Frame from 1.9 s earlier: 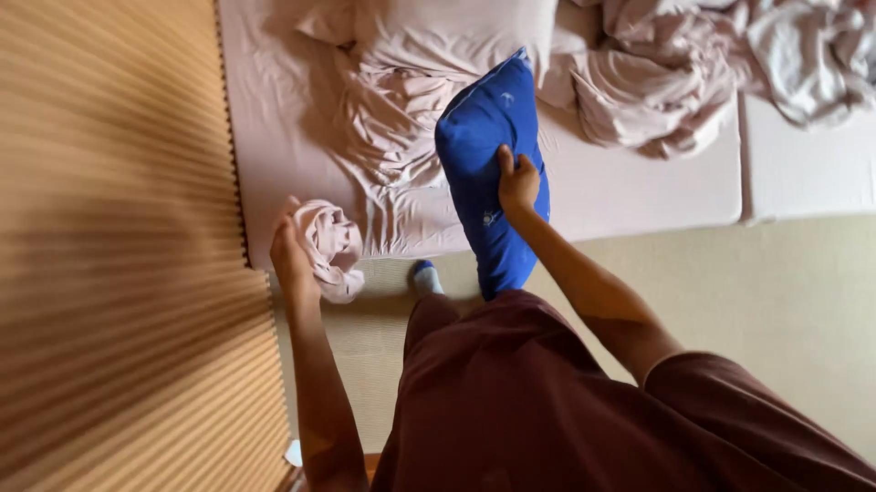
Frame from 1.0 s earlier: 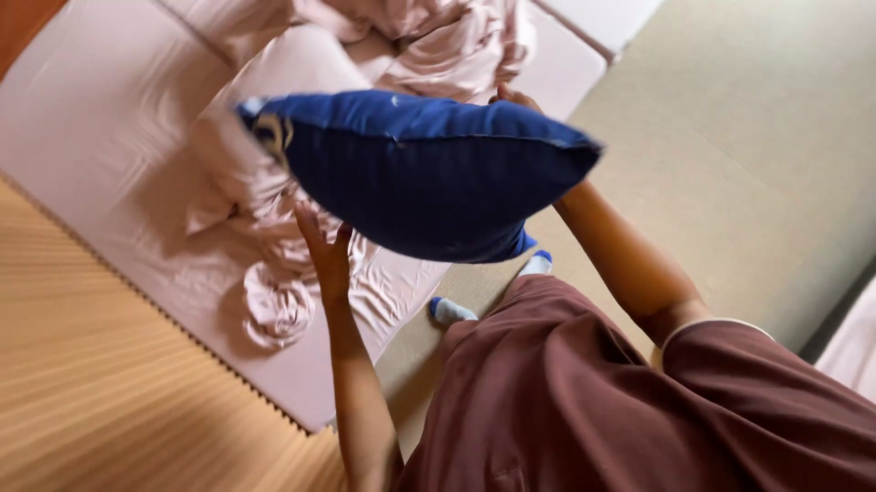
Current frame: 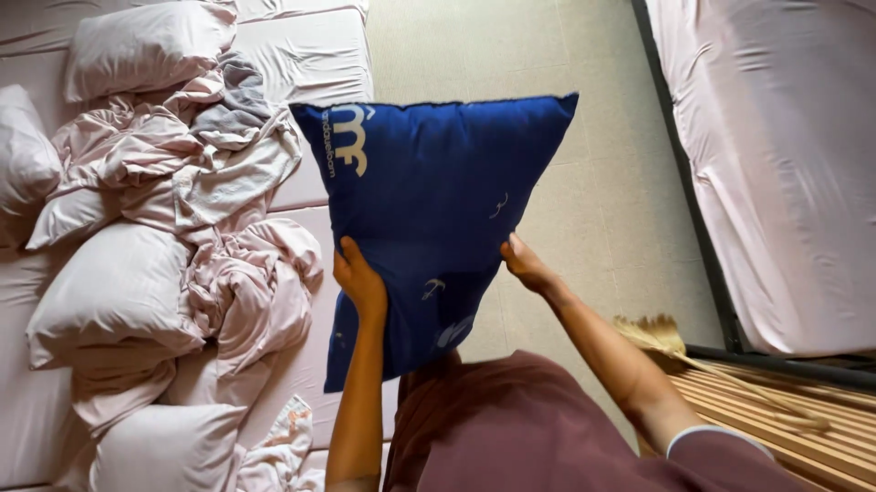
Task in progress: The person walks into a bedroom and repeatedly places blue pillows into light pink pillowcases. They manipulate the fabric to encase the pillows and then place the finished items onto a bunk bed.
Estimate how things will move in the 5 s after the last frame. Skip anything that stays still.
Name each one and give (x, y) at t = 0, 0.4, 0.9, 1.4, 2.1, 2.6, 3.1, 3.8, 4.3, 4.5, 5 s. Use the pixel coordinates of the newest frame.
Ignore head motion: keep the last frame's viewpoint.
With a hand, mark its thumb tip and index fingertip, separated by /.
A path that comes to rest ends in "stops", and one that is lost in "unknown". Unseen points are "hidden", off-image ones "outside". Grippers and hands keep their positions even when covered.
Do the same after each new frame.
blue nautical-print pillow: (422, 219) (424, 122) (578, 44) (586, 34) outside outside outside hidden hidden hidden hidden
left hand: (343, 238)/(359, 233) (351, 62)/(359, 86) outside/(500, 2) outside outside outside outside (483, 85)/(474, 92) (533, 212)/(530, 221) (511, 276)/(514, 286) (443, 469)/(444, 474)
right hand: (498, 237)/(490, 215) (500, 105)/(483, 128) outside/(654, 5) outside/(659, 12) outside outside outside (400, 41)/(401, 53) (391, 195)/(393, 206) (398, 265)/(402, 273) (353, 415)/(360, 416)

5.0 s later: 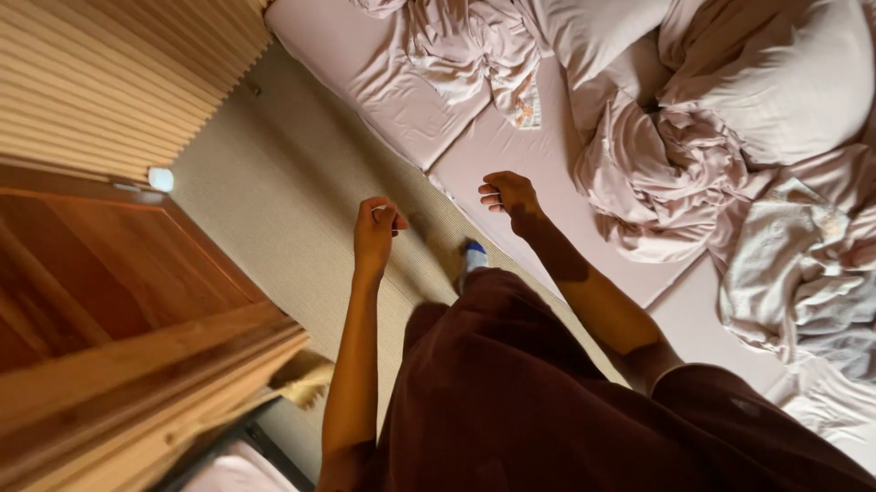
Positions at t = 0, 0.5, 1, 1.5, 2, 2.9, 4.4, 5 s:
light pink pillowcase: (602, 30) (602, 30) (602, 30) (602, 30) outside outside (548, 60) (506, 86)
left hand: (391, 210)/(387, 206) (333, 49)/(335, 62) outside outside outside outside outside outside
right hand: (492, 179)/(485, 180) (444, 50)/(441, 57) outside outside/(552, 24) (573, 2)/(559, 11) outside outside/(617, 25) (493, 3)/(492, 5)

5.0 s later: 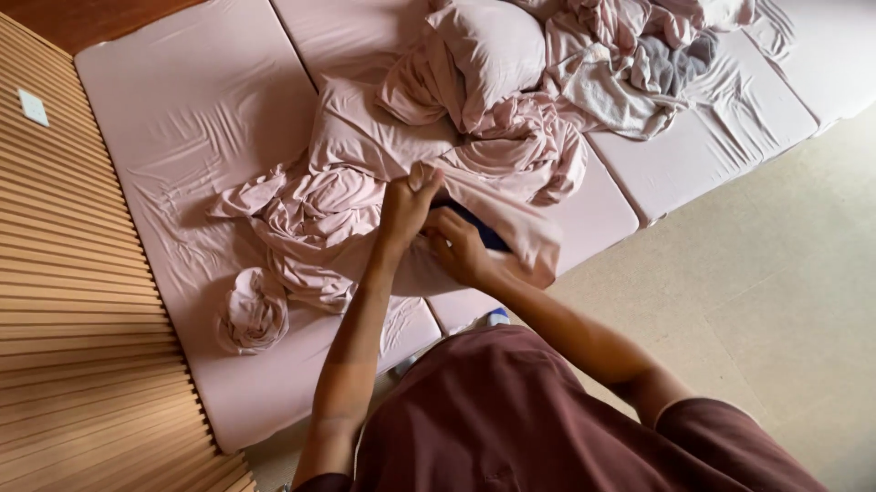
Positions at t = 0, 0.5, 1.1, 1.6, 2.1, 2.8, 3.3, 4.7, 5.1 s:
blue nautical-print pillow: (476, 227) (429, 264) (432, 194) (437, 131) (448, 149) (467, 243) (438, 225) (515, 200) (489, 252)
light pink pillowcase: (486, 239) (439, 291) (425, 269) (456, 202) (448, 226) (403, 272) (341, 255) (357, 250) (327, 274)
left hand: (442, 180)/(427, 205) (403, 194)/(390, 205) (362, 187)/(344, 177) (452, 249)/(440, 243) (391, 223)/(404, 222) (389, 224)/(389, 197) (315, 258)/(307, 226) (440, 197)/(431, 200) (396, 217)/(384, 208)
right hand: (439, 228)/(437, 229) (417, 251)/(428, 242) (446, 146)/(453, 170) (494, 57)/(476, 80) (534, 92)/(508, 91) (418, 236)/(418, 206) (405, 149)/(420, 172) (460, 216)/(461, 205) (407, 250)/(422, 233)

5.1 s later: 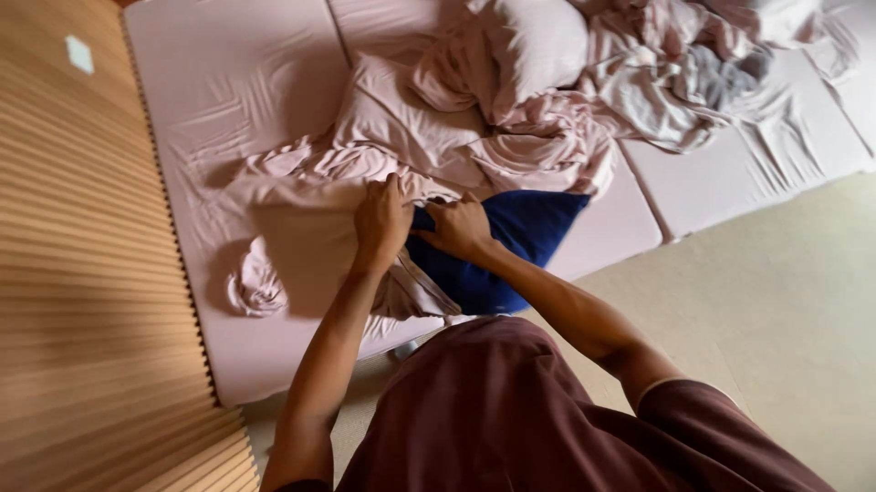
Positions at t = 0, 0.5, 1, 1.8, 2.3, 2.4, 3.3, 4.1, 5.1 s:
blue nautical-print pillow: (500, 246) (461, 234) (530, 173) (511, 176) (646, 312) (688, 341) outside outside outside
light pink pillowcase: (335, 246) (333, 223) (348, 240) (280, 286) stops
left hand: (410, 199)/(400, 188) (283, 142)/(268, 148) (297, 195)/(295, 207) (394, 187)/(396, 186) (601, 263)/(589, 262) (648, 279)/(627, 281) outside outside outside
right hand: (418, 234)/(435, 218) (437, 240)/(463, 234) (624, 164)/(647, 169) (596, 183)/(597, 202) (741, 389)/(716, 389) (776, 424)/(745, 421) outside outside outside

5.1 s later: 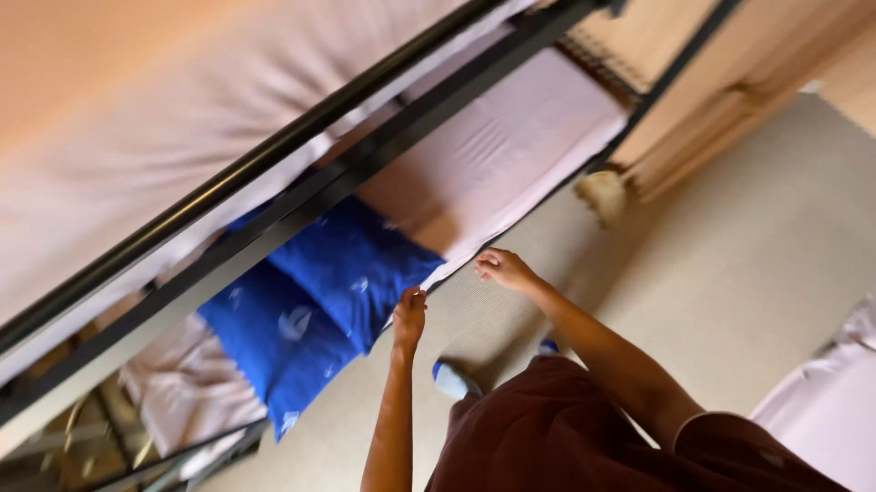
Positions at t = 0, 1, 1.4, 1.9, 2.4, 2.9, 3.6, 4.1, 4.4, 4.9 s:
left hand: (421, 294)/(422, 290) (769, 183)/(778, 180) outside outside outside outside outside outside outside outside
right hand: (478, 266)/(476, 262) outside/(872, 182) outside outside outside outside outside outside outside outside

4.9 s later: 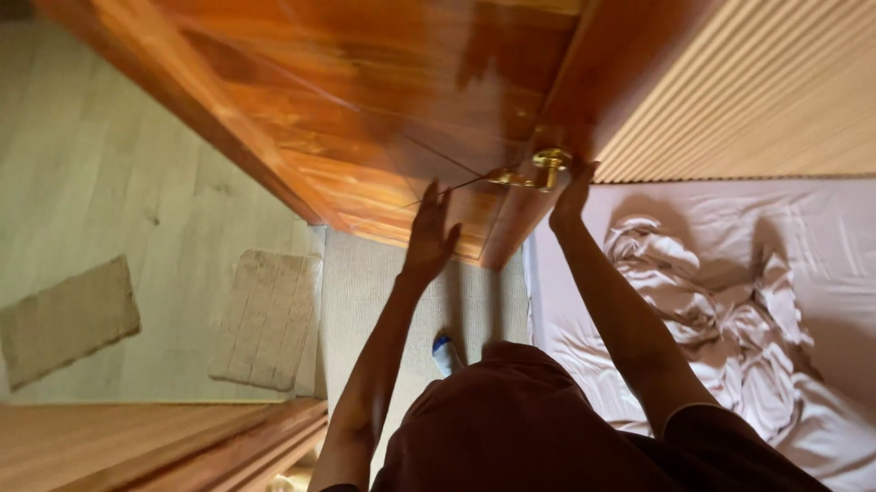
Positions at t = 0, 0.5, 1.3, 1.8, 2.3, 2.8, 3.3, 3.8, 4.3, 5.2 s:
left hand: (461, 227)/(451, 189) (300, 341)/(284, 333) (85, 425)/(84, 415) outside outside outside (197, 466)/(202, 462) (456, 387)/(451, 386) (578, 374)/(578, 376) outside
right hand: (599, 162)/(577, 148) (420, 248)/(425, 253) (126, 377)/(142, 384) outside outside outside (167, 456)/(182, 449) (362, 462)/(371, 454) (561, 481)/(559, 468) outside

